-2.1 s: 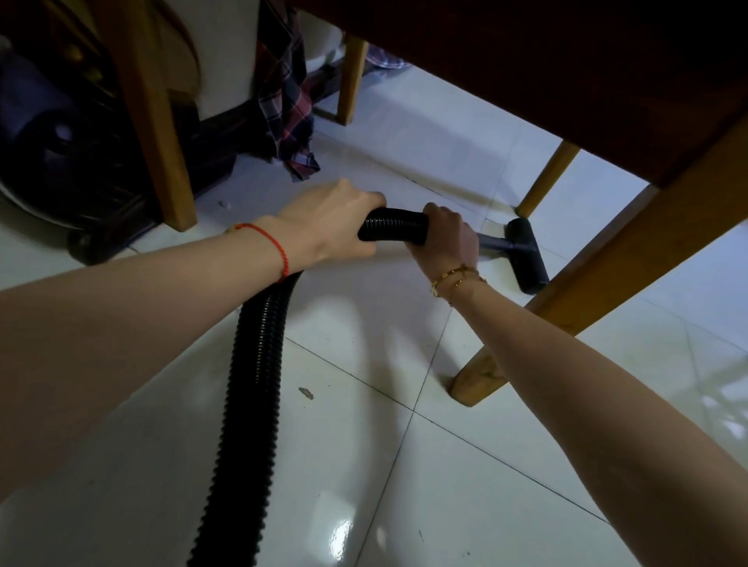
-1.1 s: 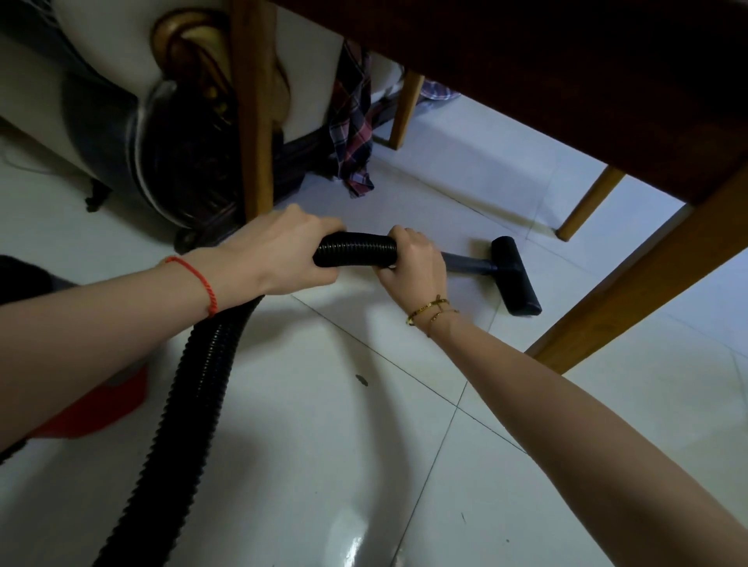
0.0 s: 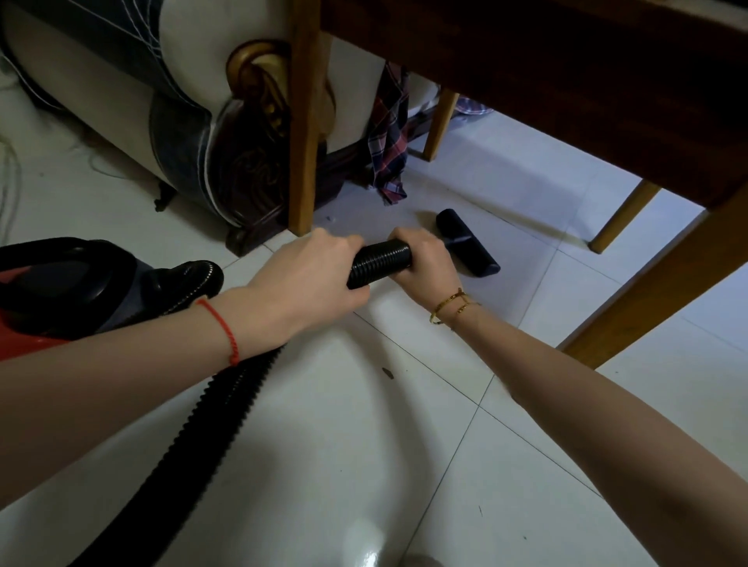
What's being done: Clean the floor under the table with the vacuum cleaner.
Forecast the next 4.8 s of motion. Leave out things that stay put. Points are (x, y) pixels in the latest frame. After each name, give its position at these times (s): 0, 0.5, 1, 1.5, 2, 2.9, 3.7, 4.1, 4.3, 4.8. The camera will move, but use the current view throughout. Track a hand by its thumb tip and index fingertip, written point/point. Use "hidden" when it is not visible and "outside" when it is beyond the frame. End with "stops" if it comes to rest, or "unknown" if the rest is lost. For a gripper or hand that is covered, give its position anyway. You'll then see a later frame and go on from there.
black vacuum hose with wand and floor nozzle: (386, 260) (457, 236) (484, 222) (460, 224) (392, 237) (373, 271) (424, 215) (433, 211) (424, 211) (371, 239)
left hand: (369, 278)/(361, 254) (440, 247)/(436, 231) (468, 228)/(464, 212) (446, 230)/(442, 216) (381, 252)/(371, 237) (368, 296)/(352, 274) (411, 234)/(407, 215) (421, 228)/(415, 210) (413, 229)/(407, 210) (363, 259)/(356, 243)
right hand: (385, 260)/(392, 256) (453, 240)/(455, 236) (484, 225)/(482, 222) (460, 225)/(459, 220) (390, 240)/(394, 226) (365, 267)/(373, 262) (416, 221)/(420, 217) (423, 216)/(425, 212) (416, 216)/(419, 212) (364, 246)/(371, 238)

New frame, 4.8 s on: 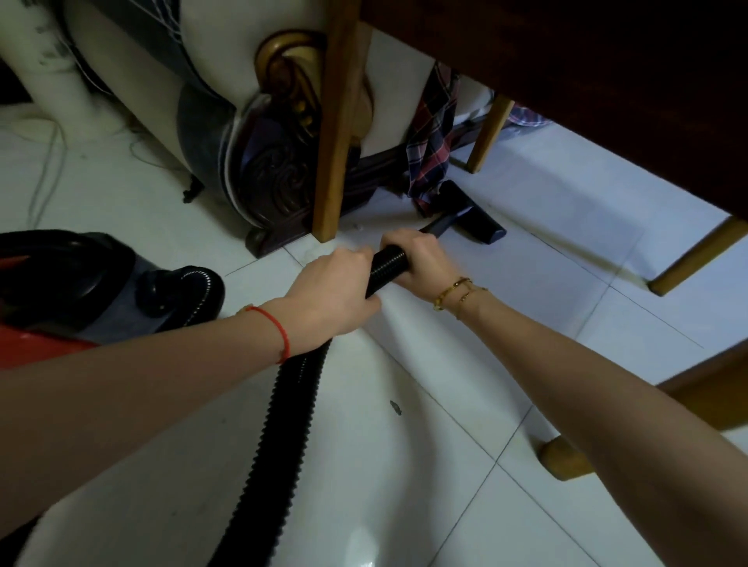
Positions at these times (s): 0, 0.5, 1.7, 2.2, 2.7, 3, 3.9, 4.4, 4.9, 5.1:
black vacuum hose with wand and floor nozzle: (388, 264) (318, 308) (415, 232) (378, 260) (338, 240) (329, 194) (193, 95) hidden hidden hidden
left hand: (375, 288)/(369, 269) (297, 339)/(288, 316) (402, 251)/(395, 233) (373, 277)/(352, 262) (341, 242)/(293, 240) (330, 172)/(275, 186) outside/(102, 53) unknown
right hand: (381, 270)/(390, 261) (313, 310)/(325, 298) (409, 237)/(415, 231) (373, 273)/(375, 258) (335, 270)/(327, 244) (334, 233)/(320, 211) (217, 155)/(215, 124) unknown

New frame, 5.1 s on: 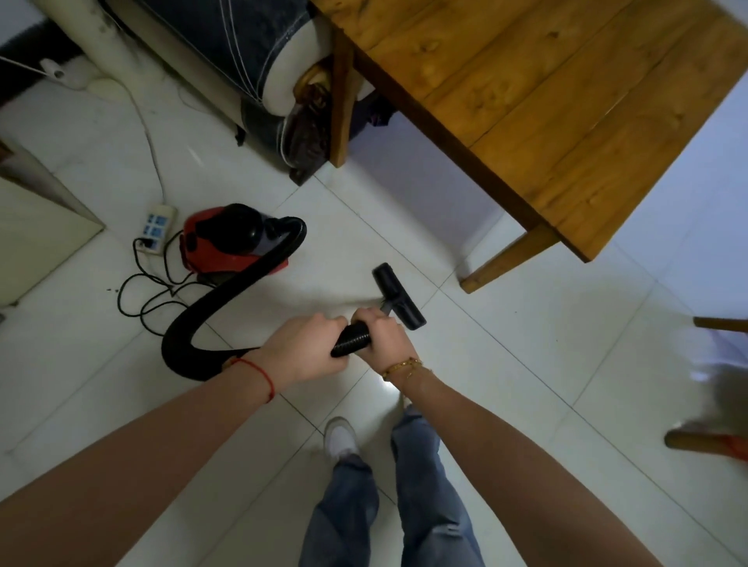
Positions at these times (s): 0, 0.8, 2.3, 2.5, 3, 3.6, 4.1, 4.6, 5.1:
black vacuum hose with wand and floor nozzle: (354, 337) (409, 285) (555, 442) (588, 429) (666, 370) (690, 303) (698, 227) (708, 236) (704, 293)
red and black vacuum cleaner body: (233, 241) (233, 241) (233, 241) (415, 340) (528, 314) (565, 271) (576, 210) (601, 203) (603, 245)
left hand: (343, 351)/(337, 340) (404, 292)/(393, 284) (559, 468)/(554, 466) (602, 452)/(591, 448) (687, 388)/(676, 385) (711, 313)/(695, 309) (716, 231)/(705, 228) (729, 239)/(713, 237) (735, 301)/(714, 298)
right hand: (354, 342)/(355, 330) (407, 291)/(406, 281) (537, 443)/(537, 428) (573, 428)/(572, 415) (646, 371)/(646, 362) (675, 306)/(666, 289) (684, 232)/(681, 223) (694, 239)/(687, 230) (691, 297)/(681, 289)

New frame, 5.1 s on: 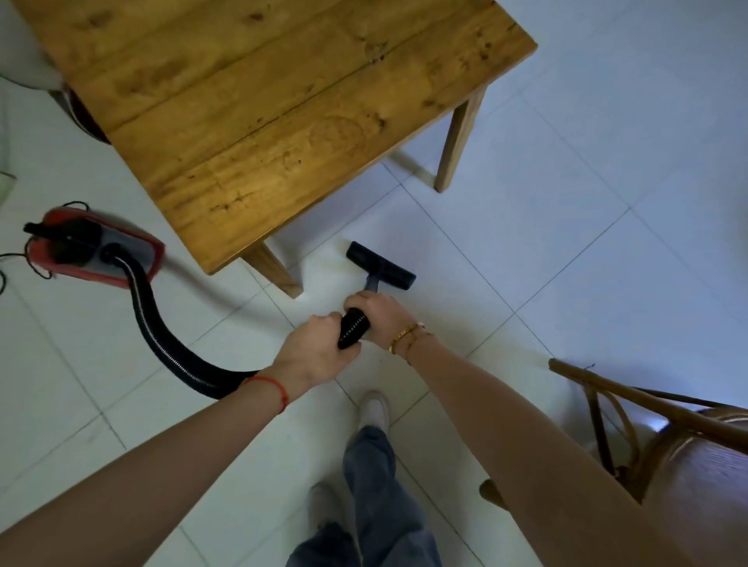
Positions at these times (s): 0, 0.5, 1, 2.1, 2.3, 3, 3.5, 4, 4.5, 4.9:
black vacuum hose with wand and floor nozzle: (353, 325) (316, 427) (356, 454) (455, 231) (452, 226) (395, 301) (295, 419) (238, 457) (327, 351) (347, 267)
red and black vacuum cleaner body: (91, 248) (111, 271) stops
left hand: (357, 338)/(343, 331) (314, 454)/(299, 454) (356, 485)/(341, 482) (463, 237)/(447, 236) (460, 233)/(446, 232) (397, 321)/(384, 318) (288, 450)/(272, 448) (222, 493)/(204, 493) (320, 371)/(307, 371) (344, 282)/(336, 281)
right hand: (355, 328)/(353, 317) (316, 423)/(315, 416) (355, 449)/(349, 435) (453, 236)/(446, 229) (451, 229)/(445, 225) (398, 300)/(394, 291) (305, 411)/(301, 400) (252, 443)/(248, 432) (334, 345)/(327, 333) (348, 264)/(349, 255)

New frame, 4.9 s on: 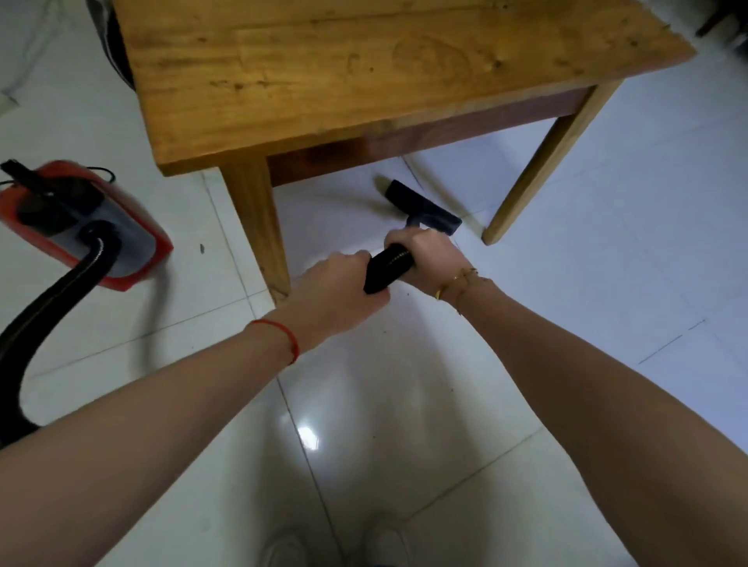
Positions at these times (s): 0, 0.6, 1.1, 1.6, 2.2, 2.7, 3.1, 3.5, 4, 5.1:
black vacuum hose with wand and floor nozzle: (389, 265) (416, 238) (417, 237) (370, 295) (376, 283) (418, 244) (429, 225) (430, 228) (380, 261) (379, 229)
left hand: (383, 282)/(370, 279) (406, 255)/(397, 250) (408, 255)/(398, 251) (364, 316)/(351, 315) (370, 306)/(357, 298) (410, 261)/(402, 256) (423, 241)/(416, 236) (422, 242)/(415, 238) (377, 281)/(365, 277) (377, 249)/(367, 247)
right hand: (389, 265)/(394, 255) (413, 240)/(415, 230) (415, 236)/(417, 226) (372, 289)/(375, 281) (379, 277)/(388, 267) (419, 240)/(426, 231) (430, 225)/(434, 212) (430, 226)/(434, 216) (382, 256)/(382, 244) (374, 229)/(370, 216)

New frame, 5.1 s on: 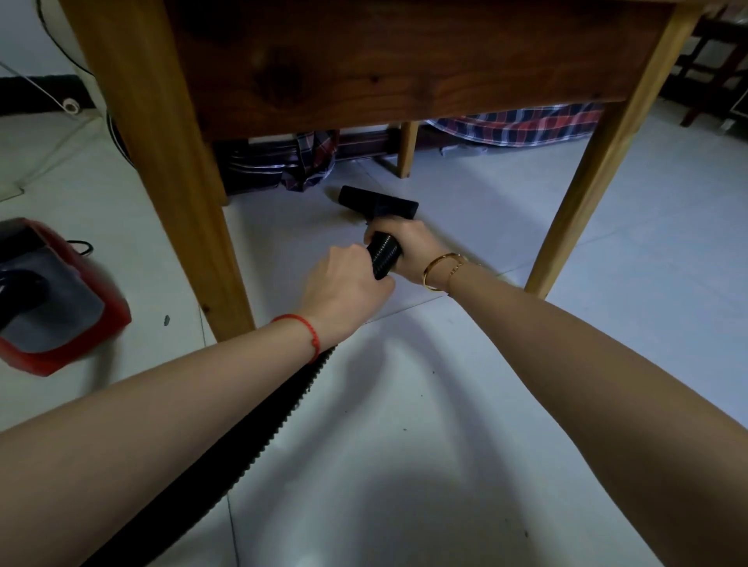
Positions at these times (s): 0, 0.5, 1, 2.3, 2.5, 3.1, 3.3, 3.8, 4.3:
black vacuum hose with wand and floor nozzle: (385, 251) (389, 219) (374, 249) (335, 337) (371, 301) (419, 268) (433, 259) (357, 302) hidden
left hand: (381, 274)/(368, 271) (386, 233)/(371, 229) (372, 266)/(356, 264) (322, 371)/(300, 365) (359, 328)/(342, 317) (402, 277)/(382, 274) (425, 265)/(390, 267) unknown
right hand: (379, 260)/(372, 243) (383, 223)/(379, 216) (374, 252)/(369, 238) (346, 328)/(353, 317) (379, 297)/(379, 280) (416, 275)/(414, 256) (431, 261)/(432, 255) (401, 320)/(372, 290) unknown

